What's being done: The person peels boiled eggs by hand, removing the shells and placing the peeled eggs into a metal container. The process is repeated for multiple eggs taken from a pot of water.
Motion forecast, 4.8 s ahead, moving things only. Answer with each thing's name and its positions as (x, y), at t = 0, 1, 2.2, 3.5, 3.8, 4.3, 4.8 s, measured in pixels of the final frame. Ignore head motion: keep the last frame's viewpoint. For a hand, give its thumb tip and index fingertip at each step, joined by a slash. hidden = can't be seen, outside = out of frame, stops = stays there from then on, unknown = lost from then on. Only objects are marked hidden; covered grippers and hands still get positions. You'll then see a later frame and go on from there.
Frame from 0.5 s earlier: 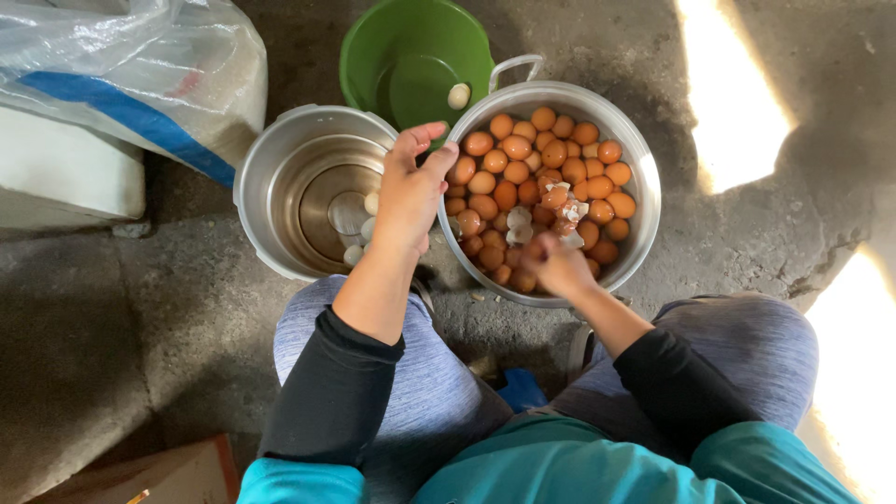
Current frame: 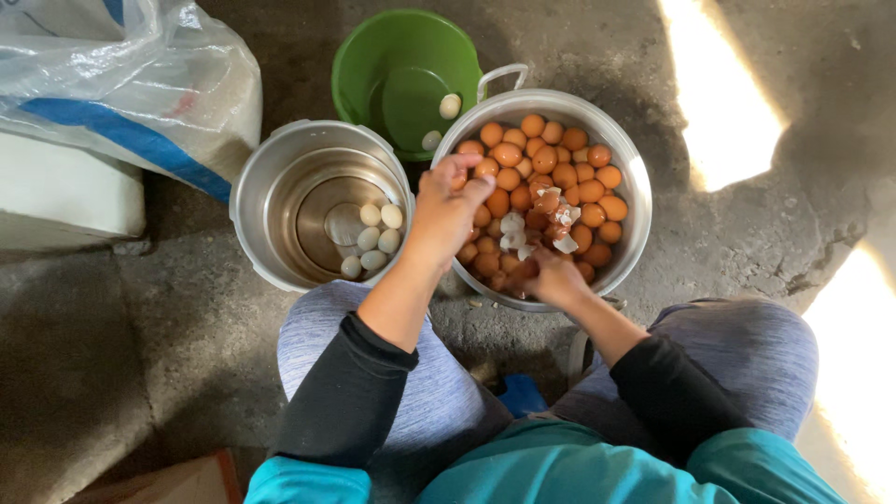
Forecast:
brown boiled egg: (525, 272) (546, 214) (542, 213) (535, 215) (535, 216) (543, 212) (550, 206)
left hand: (490, 183)/(477, 163) (553, 244)/(552, 191) (553, 245)/(539, 196) (553, 244)/(535, 200) (545, 250)/(531, 206) (557, 244)/(545, 200) (569, 235)/(549, 196)
right hand: (515, 284)/(527, 258) (564, 234)/(566, 215) (565, 238)/(574, 223) (562, 245)/(564, 219) (561, 251)/(559, 231) (571, 225)/(573, 200) (580, 217)/(579, 197)

